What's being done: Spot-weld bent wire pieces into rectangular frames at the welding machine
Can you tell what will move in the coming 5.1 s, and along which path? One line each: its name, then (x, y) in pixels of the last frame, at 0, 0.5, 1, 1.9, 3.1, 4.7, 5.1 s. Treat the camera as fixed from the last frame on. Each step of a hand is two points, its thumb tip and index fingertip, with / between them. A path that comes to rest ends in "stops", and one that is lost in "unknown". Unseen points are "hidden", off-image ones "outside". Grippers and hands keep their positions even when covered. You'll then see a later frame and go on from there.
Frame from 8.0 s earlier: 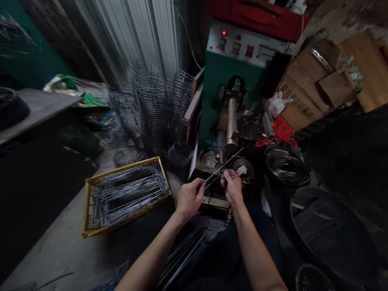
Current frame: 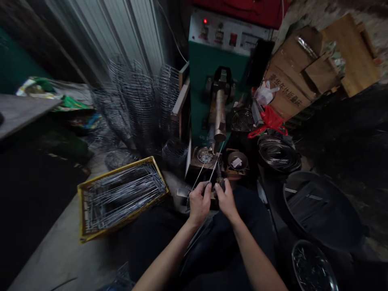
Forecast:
rectangular wire frame with crossbar: (207, 171) (215, 165) (212, 159) (209, 165) (210, 175) hidden hidden
dark-handled metal file: (220, 177) (226, 178) (225, 177) (222, 177) (266, 183) hidden hidden
left hand: (211, 185)/(212, 183) (210, 183)/(212, 183) (206, 173)/(209, 173) (202, 167)/(206, 169) (195, 180)/(194, 179) unknown
right hand: (216, 185)/(216, 185) (224, 186)/(225, 183) unknown

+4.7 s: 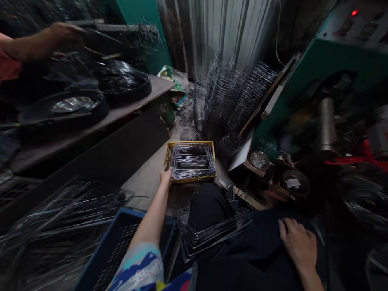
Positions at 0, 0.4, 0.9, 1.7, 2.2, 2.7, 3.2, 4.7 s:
rectangular bent wire frame: hidden (223, 233) (221, 226) (157, 180) (220, 198) (247, 222) (260, 229) (269, 247)
right hand: (283, 224)/(283, 224) (283, 224)/(283, 225) (291, 231)/(290, 230) (288, 228)/(287, 228) (284, 226)/(273, 212) (302, 242)/(295, 219) (315, 252)/(311, 229) (315, 191)/(316, 192)

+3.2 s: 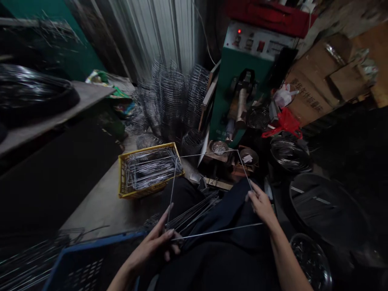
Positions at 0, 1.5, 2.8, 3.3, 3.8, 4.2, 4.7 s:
rectangular bent wire frame: (212, 192) (220, 202) hidden (232, 191) (218, 187) (224, 188) (229, 191)
straight wire crossbar: hidden hidden hidden hidden (307, 200) (246, 193) (230, 189)
left hand: (175, 228)/(170, 208) (178, 233)/(178, 212) unknown
right hand: (248, 190)/(248, 179) (244, 152)/(246, 153) (298, 201)/(301, 204) unknown

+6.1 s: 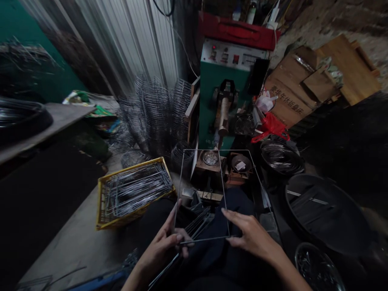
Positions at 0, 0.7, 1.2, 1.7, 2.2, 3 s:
rectangular bent wire frame: (221, 193) (224, 191) (225, 190) (216, 150) (209, 134) (210, 135)
straight wire crossbar: (224, 192) (226, 191) (225, 190) (216, 148) (209, 132) (210, 132)
left hand: (183, 234)/(176, 206) (187, 236)/(181, 205) (186, 234)/(178, 207) (193, 178)/(184, 161) (191, 156)/(182, 145) (192, 154)/(184, 144)
right hand: (231, 243)/(221, 210) (231, 241)/(224, 209) (231, 241)/(223, 208) (222, 176)/(225, 160) (222, 151)/(223, 142) (222, 150)/(224, 141)

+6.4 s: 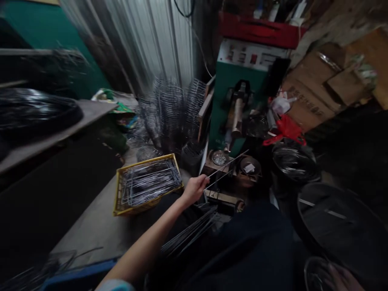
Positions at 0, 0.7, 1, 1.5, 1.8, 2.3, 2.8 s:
rectangular bent wire frame: (224, 169) (227, 168) (228, 163) (227, 160) (227, 158) (227, 155) (225, 155)
short metal pin: hidden (257, 183) (230, 165) (229, 161) (230, 159) (230, 156) (228, 154)
left hand: (209, 178)/(208, 185) (213, 180)/(209, 187) (213, 176)/(211, 183) (212, 174)/(211, 181) (213, 172)/(212, 179) (214, 169)/(213, 176) (213, 167)/(212, 174)

